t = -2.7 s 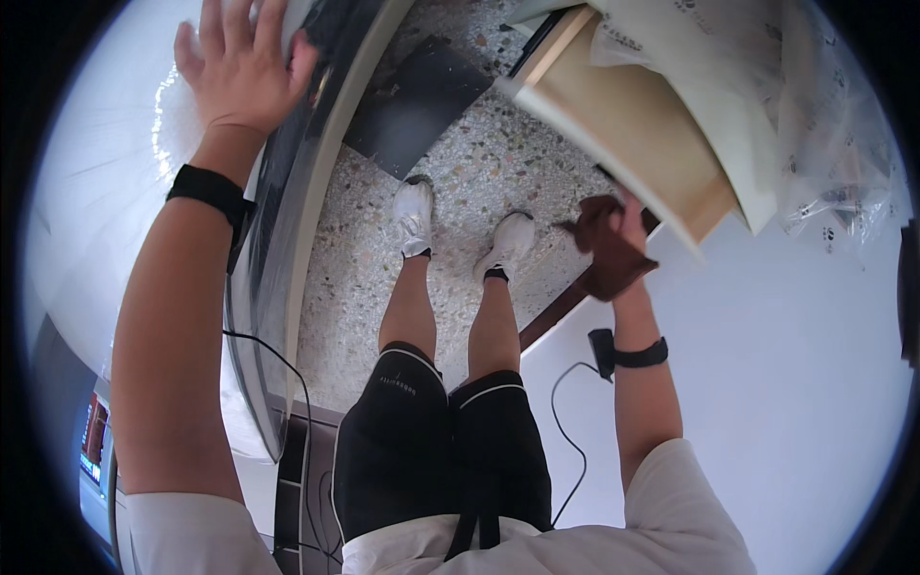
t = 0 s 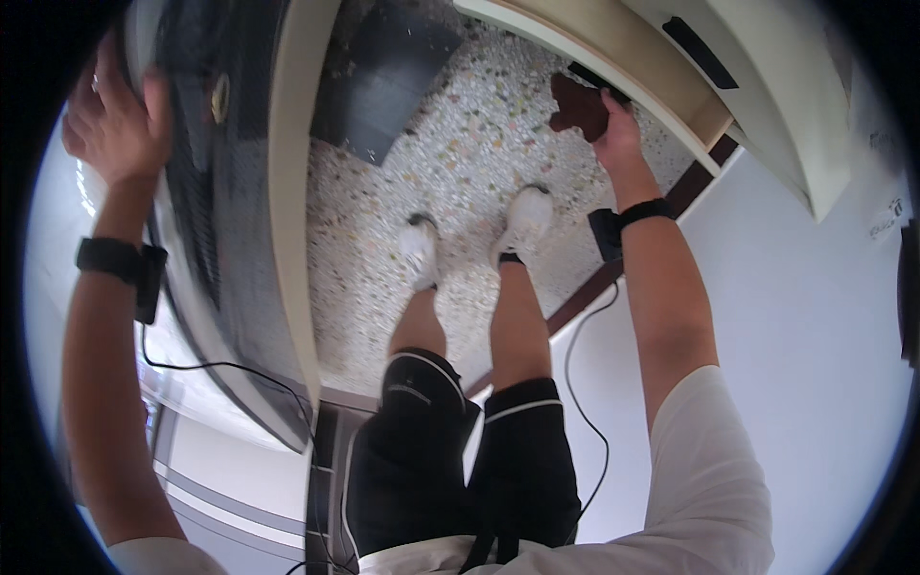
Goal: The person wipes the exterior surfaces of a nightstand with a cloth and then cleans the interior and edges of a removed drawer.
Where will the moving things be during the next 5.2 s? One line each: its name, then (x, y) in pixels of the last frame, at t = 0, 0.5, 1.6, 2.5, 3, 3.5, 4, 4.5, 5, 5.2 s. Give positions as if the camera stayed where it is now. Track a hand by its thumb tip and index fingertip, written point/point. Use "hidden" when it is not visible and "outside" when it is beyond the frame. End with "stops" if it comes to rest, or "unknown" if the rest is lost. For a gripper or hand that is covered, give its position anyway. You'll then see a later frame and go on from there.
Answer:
brown cloth: (578, 106) (582, 94) (684, 222) (619, 193) (623, 196) (604, 179) (591, 232) (679, 189) (679, 161) (699, 183)
wooden drawer with white front and black handle: (611, 65) (608, 41) (608, 41) (608, 41) (608, 41) (608, 41) (608, 41) (620, 43) (629, 58) (628, 61)
right hand: (608, 88)/(602, 82) (602, 80)/(599, 73) (668, 235)/(701, 201) (628, 203)/(645, 185) (658, 211)/(662, 203) (591, 232)/(606, 211) (590, 215)/(572, 193) (705, 199)/(696, 173) (703, 166)/(688, 139) (701, 180)/(701, 152)

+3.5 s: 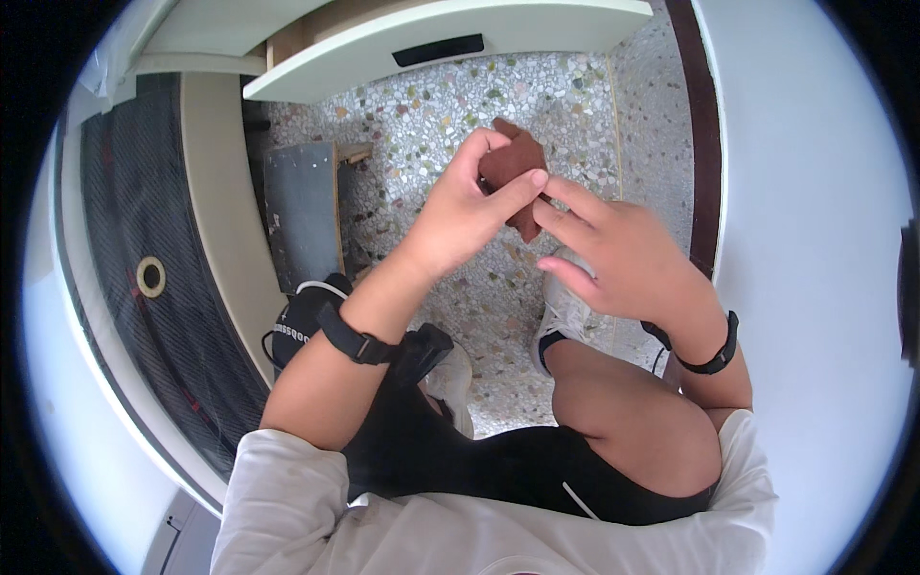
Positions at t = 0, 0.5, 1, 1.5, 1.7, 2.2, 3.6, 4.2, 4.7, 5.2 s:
brown cloth: (515, 170) (560, 259) (673, 127) (635, 88) (668, 84) (616, 75) (377, 97) (712, 132) (548, 74) (562, 77)
wooden drawer with white front and black handle: (434, 32) (434, 32) (450, 31) (461, 32) (461, 36) (439, 55) (451, 55) (449, 52) (454, 44) (456, 36)
left hand: (537, 171)/(523, 162) (534, 218)/(559, 185) (395, 79)/(388, 44) (395, 97)/(397, 74) (393, 100)/(401, 73) (381, 102)/(410, 65) (271, 159)/(272, 120) (257, 138)/(267, 117) (262, 132)/(267, 110) (263, 128)/(266, 102)
right hand: (555, 257)/(551, 212) (541, 235)/(517, 224) (710, 110)/(675, 91) (659, 65)/(621, 56) (653, 69)/(632, 48) (521, 79)/(546, 21) (336, 138)/(298, 109) (770, 150)/(745, 120) (558, 67)/(553, 44) (614, 62)/(607, 60)

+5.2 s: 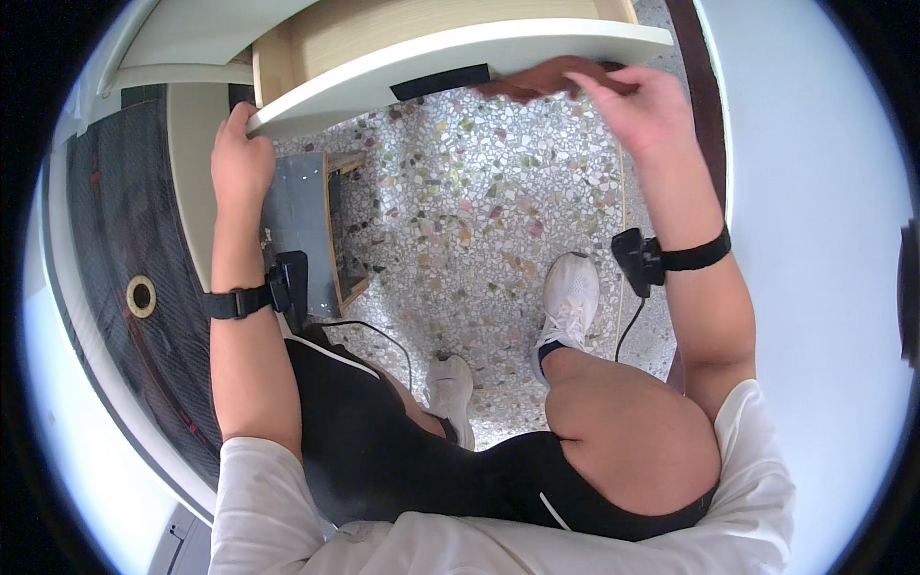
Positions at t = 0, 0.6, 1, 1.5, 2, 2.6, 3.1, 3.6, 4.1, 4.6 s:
brown cloth: (553, 78) (477, 101) (541, 78) (606, 92) (283, 158) (325, 156) (546, 107) (396, 132) (545, 96) (443, 110)
wooden drawer with white front and black handle: (446, 40) (446, 49) (443, 52) (440, 59) (436, 59) (430, 67) (442, 64) (438, 55) (443, 53) (438, 47)
left hand: (253, 139)/(256, 113) (256, 147)/(258, 116) (257, 145)/(261, 115) (262, 157)/(265, 126) (261, 173)/(269, 122) (252, 189)/(263, 129) (252, 172)/(263, 125) (258, 164)/(260, 120) (272, 147)/(264, 121) (263, 157)/(261, 117)
right hand: (607, 60)/(600, 58) (516, 83)/(513, 63) (602, 68)/(578, 39) (631, 74)/(615, 62) (302, 147)/(301, 110) (371, 139)/(353, 115) (568, 117)/(551, 86) (424, 138)/(420, 126) (563, 111)/(566, 71) (455, 154)/(432, 126)

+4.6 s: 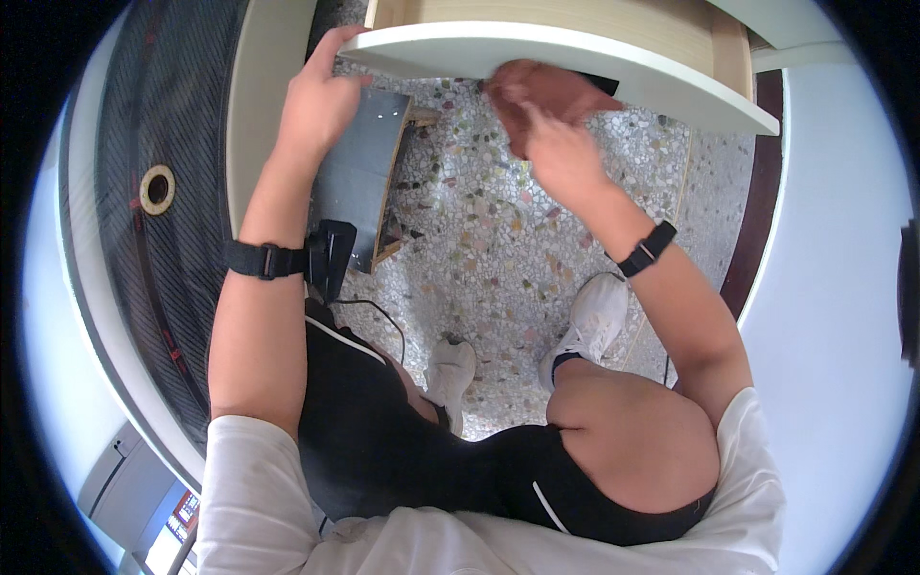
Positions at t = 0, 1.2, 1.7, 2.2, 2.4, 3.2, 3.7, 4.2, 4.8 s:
brown cloth: (543, 98) (318, 7) (366, 76) (349, 81) (342, 80) (366, 100) (344, 30) (346, 28) (316, 59)
left hand: (346, 76)/(358, 33) (268, 22)/(280, 1) (332, 53)/(366, 48) (321, 46)/(339, 43) (305, 42)/(321, 39) (360, 96)/(368, 81) (338, 37)/(351, 30) (355, 23)/(364, 21) (311, 50)/(315, 45)
right hand: (541, 144)/(527, 109) (686, 57)/(691, 34) (652, 75)/(667, 78) (650, 84)/(668, 85) (647, 84)/(666, 86) (638, 73)/(670, 69) (638, 71)/(667, 73) (639, 89)/(665, 85) (638, 87)/(668, 83)

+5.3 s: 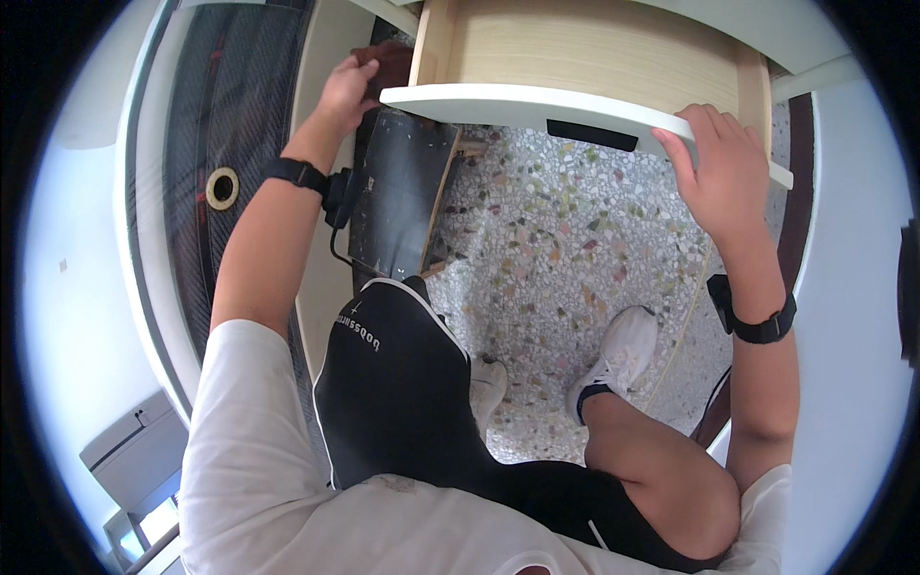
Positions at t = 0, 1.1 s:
brown cloth: (385, 66) (395, 150)
wooden drawer with white front and black handle: (589, 83) (568, 148)
left hand: (372, 63)/(379, 54) (397, 143)/(412, 133)
right hand: (659, 130)/(689, 128) (638, 273)/(662, 245)

